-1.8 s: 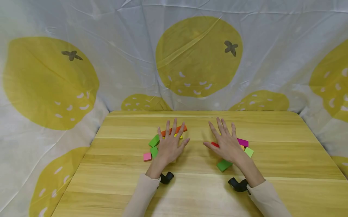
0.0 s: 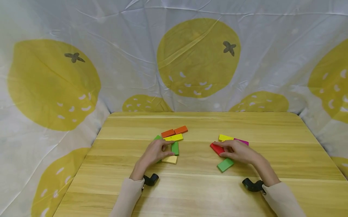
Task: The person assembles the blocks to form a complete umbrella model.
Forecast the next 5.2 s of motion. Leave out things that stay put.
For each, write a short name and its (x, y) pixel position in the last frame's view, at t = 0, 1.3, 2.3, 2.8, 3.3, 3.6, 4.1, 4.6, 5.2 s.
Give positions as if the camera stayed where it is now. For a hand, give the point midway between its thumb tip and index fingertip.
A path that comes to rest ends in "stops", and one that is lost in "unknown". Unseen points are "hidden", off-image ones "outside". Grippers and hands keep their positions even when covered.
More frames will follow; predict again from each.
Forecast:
green block: (175, 148) (175, 149) (184, 148) (195, 149) stops
red block: (217, 149) (217, 149) (209, 155) (200, 165) (198, 167) (196, 166) stops
left hand: (171, 149) (172, 150) (182, 150) (192, 150) (192, 148) (192, 149) (193, 148) (192, 148) (193, 156)
right hand: (214, 150) (213, 150) (205, 156) (195, 165) (194, 168) (193, 167) (193, 166) (193, 166) (213, 161)

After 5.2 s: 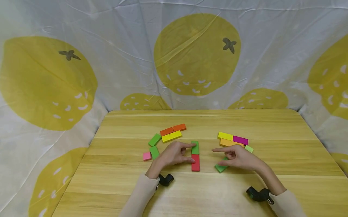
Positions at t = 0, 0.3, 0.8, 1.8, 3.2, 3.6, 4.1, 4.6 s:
mint green block: (222, 165) (223, 164) (219, 159) (220, 162) (209, 171) (202, 180) (199, 180) (196, 179)
right hand: (212, 159) (221, 164) (220, 165) (216, 163) (206, 173) (199, 181) (196, 184) (193, 183)

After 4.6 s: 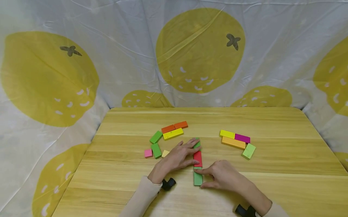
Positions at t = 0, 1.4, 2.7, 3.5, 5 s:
right hand: (194, 181) (195, 179) (227, 144) stops

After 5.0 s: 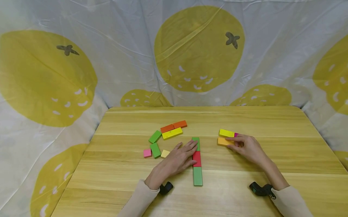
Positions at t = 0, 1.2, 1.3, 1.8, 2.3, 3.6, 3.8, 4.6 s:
long light orange block: (227, 142) (220, 142) (218, 140) (207, 137) stops
right hand: (224, 144) (216, 142) (215, 141) (204, 138) (202, 139) (198, 153) stops

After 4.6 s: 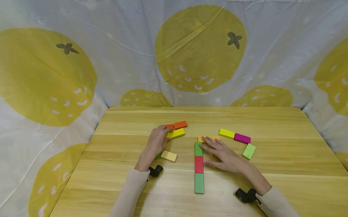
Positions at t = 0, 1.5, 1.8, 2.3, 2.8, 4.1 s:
long yellow block: (176, 134) (188, 139) stops
left hand: (169, 136) (180, 139) (180, 140) (181, 140) (182, 140) (203, 159)

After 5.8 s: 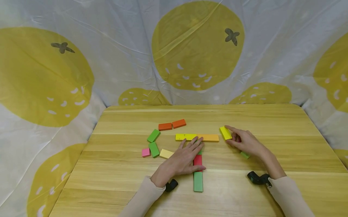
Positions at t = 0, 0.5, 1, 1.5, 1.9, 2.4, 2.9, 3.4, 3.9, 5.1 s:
purple block: (238, 139) (238, 139) (238, 139) (238, 139) (238, 139) (238, 139) (238, 139) (238, 139) (238, 139) (248, 146)
right hand: (222, 134) (222, 135) (221, 133) (221, 133) (222, 131) (221, 131) (221, 131) (221, 131) (221, 131) (242, 143)

